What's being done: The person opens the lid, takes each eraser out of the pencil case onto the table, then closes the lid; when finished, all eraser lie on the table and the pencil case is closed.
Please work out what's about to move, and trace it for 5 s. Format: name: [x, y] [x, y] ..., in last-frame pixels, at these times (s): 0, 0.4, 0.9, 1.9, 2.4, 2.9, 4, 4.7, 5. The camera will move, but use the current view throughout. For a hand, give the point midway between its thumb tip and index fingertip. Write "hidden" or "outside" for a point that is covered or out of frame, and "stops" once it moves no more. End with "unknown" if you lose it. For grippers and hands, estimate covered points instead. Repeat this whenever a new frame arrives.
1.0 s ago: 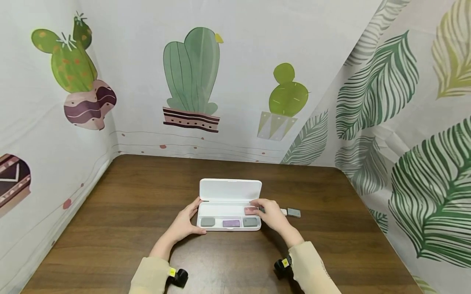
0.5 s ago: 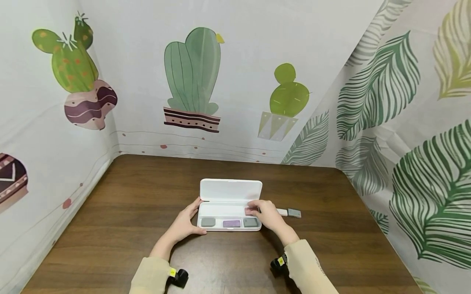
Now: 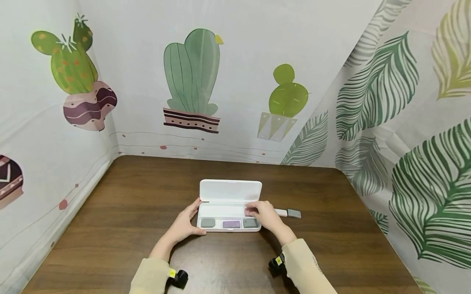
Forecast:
pink eraser: [250, 212] [250, 212] [250, 212] [252, 211] [277, 208] [307, 211] [308, 216] stops
right hand: [248, 211] [246, 212] [247, 212] [249, 210] [275, 205] [306, 209] [306, 213] stops

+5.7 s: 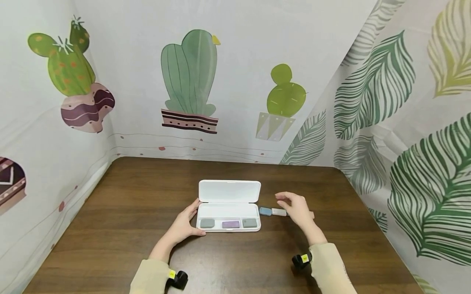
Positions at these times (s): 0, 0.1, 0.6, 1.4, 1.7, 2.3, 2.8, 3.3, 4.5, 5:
right hand: [278, 200] [271, 200] [238, 208] [209, 223] [208, 224] [206, 225] [206, 225] [207, 224] [207, 223] [215, 217]

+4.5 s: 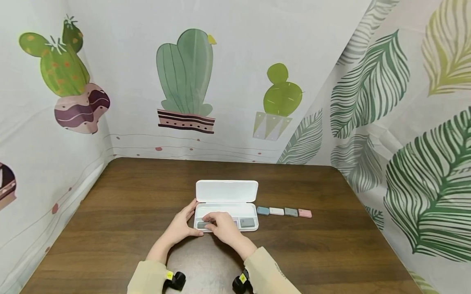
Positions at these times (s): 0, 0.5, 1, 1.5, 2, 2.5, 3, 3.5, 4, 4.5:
gray eraser: [204, 225] [211, 219] [240, 213] [263, 212] [265, 221] stops
right hand: [204, 224] [212, 217] [242, 211] [265, 211] [268, 219] [268, 218] [268, 217] [259, 214] [239, 216] [228, 222]

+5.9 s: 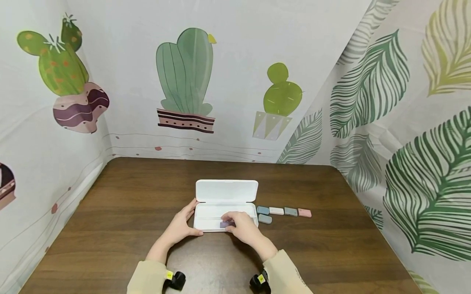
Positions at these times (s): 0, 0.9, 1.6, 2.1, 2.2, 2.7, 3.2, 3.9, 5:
purple eraser: [227, 224] [227, 225] [228, 219] [262, 210] [270, 211] [280, 222] stops
right hand: [224, 225] [224, 226] [226, 219] [261, 210] [267, 211] [280, 220] [279, 219] [278, 218] [250, 223]

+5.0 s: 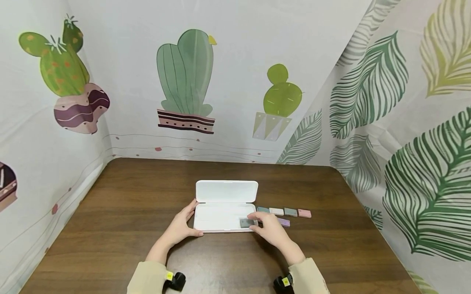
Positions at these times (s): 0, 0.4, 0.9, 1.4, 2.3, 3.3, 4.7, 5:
gray eraser: [247, 223] [246, 223] [246, 223] [246, 223] [246, 224] [246, 225] [291, 215] [297, 220]
right hand: [250, 223] [247, 224] [246, 224] [246, 225] [246, 225] [246, 226] [292, 215] [298, 219]

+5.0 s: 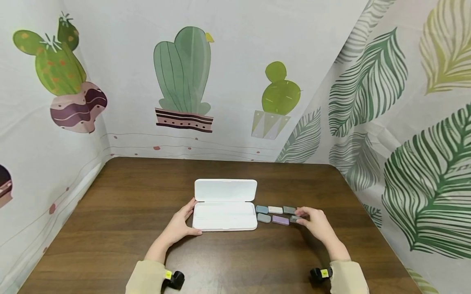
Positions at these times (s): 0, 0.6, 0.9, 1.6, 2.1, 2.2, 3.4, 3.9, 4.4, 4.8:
right hand: [297, 218] [296, 219] [296, 218] [295, 217] [295, 217] [294, 216] [263, 185] [257, 183] [256, 185] [257, 188]

